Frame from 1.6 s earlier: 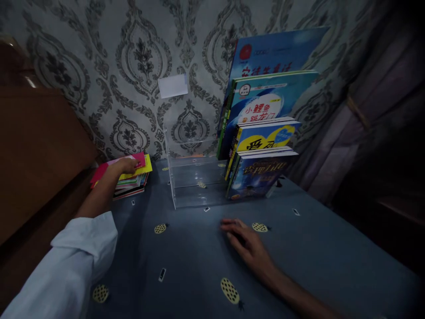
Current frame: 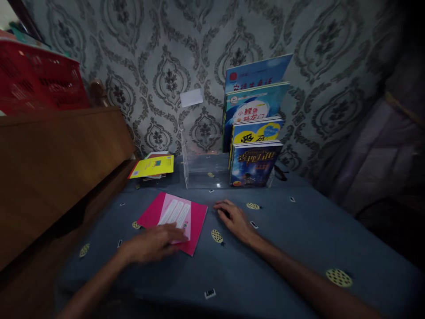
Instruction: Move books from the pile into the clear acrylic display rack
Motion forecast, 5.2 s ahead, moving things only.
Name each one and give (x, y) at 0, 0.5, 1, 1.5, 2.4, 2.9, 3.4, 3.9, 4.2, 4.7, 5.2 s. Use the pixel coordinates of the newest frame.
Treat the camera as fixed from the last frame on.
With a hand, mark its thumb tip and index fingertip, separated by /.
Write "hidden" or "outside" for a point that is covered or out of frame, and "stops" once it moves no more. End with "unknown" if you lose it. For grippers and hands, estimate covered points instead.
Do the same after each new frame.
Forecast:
pink picture book: (174, 220) (175, 220) (175, 220) (174, 221) (200, 216) stops
thin yellow book: (153, 167) (153, 164) (157, 159) stops
left hand: (175, 247)/(190, 237) (157, 172)/(160, 159) (159, 171)/(161, 161) (162, 229)/(159, 216) (196, 208)/(196, 199) (190, 203)/(191, 195) (189, 203)/(190, 195) (189, 202)/(188, 193) (192, 199)/(195, 193) (196, 203)/(206, 196) (208, 207)/(215, 200)
right hand: (219, 211)/(211, 210) (220, 210)/(212, 210) (220, 211)/(211, 211) (206, 225)/(200, 215) (222, 245)/(220, 237) (193, 207)/(190, 200) (210, 200)/(207, 193) (211, 198)/(211, 192) (211, 198)/(210, 191) (215, 195)/(209, 188) (219, 194)/(209, 187)

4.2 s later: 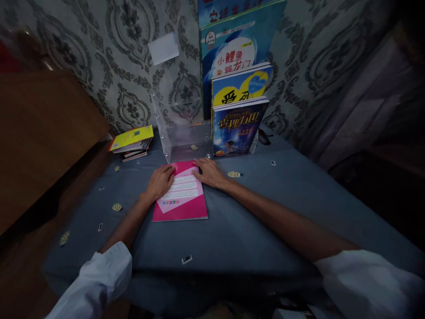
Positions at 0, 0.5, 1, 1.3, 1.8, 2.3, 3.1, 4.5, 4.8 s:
left hand: (173, 175)/(177, 168) (177, 178)/(187, 169) (188, 180)/(196, 173) (189, 180)/(196, 173) (189, 181)/(196, 174) (192, 207)/(205, 202) (165, 172)/(169, 167) (164, 218)/(172, 208) (184, 185)/(188, 179)
right hand: (193, 171)/(192, 164) (197, 168)/(191, 161) (201, 166)/(191, 160) (203, 167)/(193, 163) (208, 182)/(194, 176) (209, 185)/(194, 179) (194, 206)/(192, 190) (195, 203)/(192, 193) (195, 204)/(192, 193)

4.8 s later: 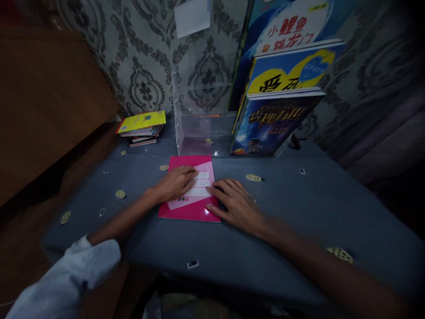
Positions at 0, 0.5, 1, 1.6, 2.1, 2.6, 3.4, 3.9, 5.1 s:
left hand: (196, 182)/(201, 176) (204, 171)/(211, 166) (183, 168)/(189, 164) (177, 166)/(183, 162) (174, 164)/(180, 162) (173, 164)/(180, 162) (176, 163)/(182, 160) (177, 164)/(181, 161) (200, 207)/(217, 205)
right hand: (207, 205)/(204, 193) (208, 205)/(205, 193) (216, 197)/(206, 186) (194, 176)/(189, 164) (209, 173)/(203, 163) (209, 174)/(205, 166) (207, 193)/(202, 176) (208, 182)/(204, 169) (209, 180)/(203, 170)

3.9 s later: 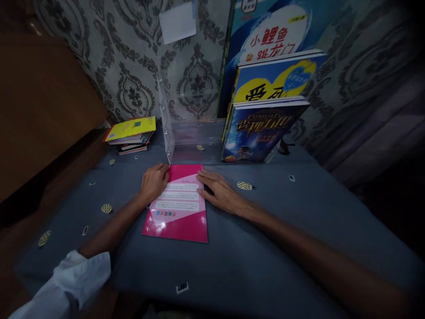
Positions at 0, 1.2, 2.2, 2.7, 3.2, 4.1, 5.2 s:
pink picture book: (179, 200) (179, 197) (179, 199) (178, 198) (179, 200) (200, 255) (207, 203)
left hand: (166, 172)/(171, 169) (189, 220)/(206, 217) (151, 238)/(166, 236) (152, 237)/(166, 235) (159, 239)/(168, 214) (141, 275)/(165, 231) (185, 198)/(179, 196)
right hand: (198, 191)/(194, 177) (199, 189)/(193, 177) (200, 189)/(191, 179) (181, 252)/(168, 239) (192, 245)/(182, 219) (259, 273)/(226, 244) (227, 198)/(221, 187)

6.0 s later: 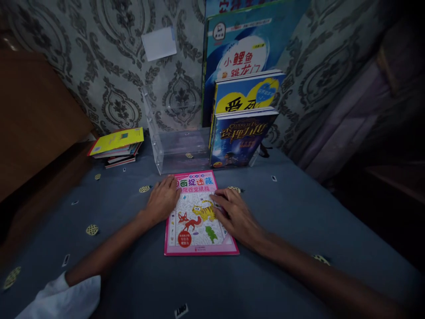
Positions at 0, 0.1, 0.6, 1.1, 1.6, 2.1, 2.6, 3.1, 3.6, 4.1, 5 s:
left hand: (179, 189)/(178, 181) (179, 187)/(179, 180) (178, 186)/(178, 180) (178, 185)/(178, 180) (179, 185)/(183, 178) (200, 188)/(206, 180) (215, 203)/(224, 196) (218, 225)/(231, 220) (221, 251)/(238, 247) (220, 251)/(236, 248) (184, 259)/(204, 250)
right hand: (214, 206)/(205, 198) (213, 205)/(203, 197) (193, 189)/(186, 186) (207, 182)/(201, 174) (212, 178)/(202, 170) (213, 175)/(204, 168) (213, 175)/(203, 169) (212, 176)/(203, 169) (211, 176)/(203, 171) (208, 184)/(202, 174) (207, 187)/(203, 174)

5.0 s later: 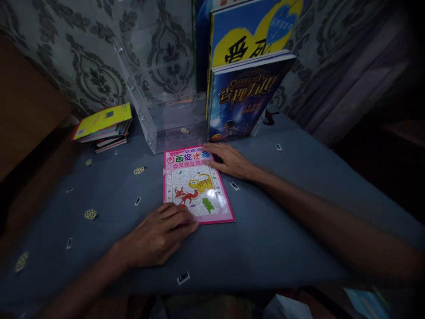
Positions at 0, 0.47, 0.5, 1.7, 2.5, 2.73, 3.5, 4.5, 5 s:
left hand: (184, 235)/(203, 225) (162, 235)/(180, 224) (162, 235)/(180, 224) (163, 234)/(178, 225) (159, 227)/(175, 220) (161, 208)/(172, 201) (170, 173)/(176, 163) (170, 173)/(176, 163) (194, 164)/(201, 153)
right hand: (205, 162)/(200, 149) (205, 162)/(198, 155) (205, 162)/(197, 157) (170, 192)/(160, 187) (186, 226)/(167, 218) (185, 226)/(168, 218) (192, 226)/(180, 202) (209, 160)/(204, 151) (214, 157)/(207, 143)

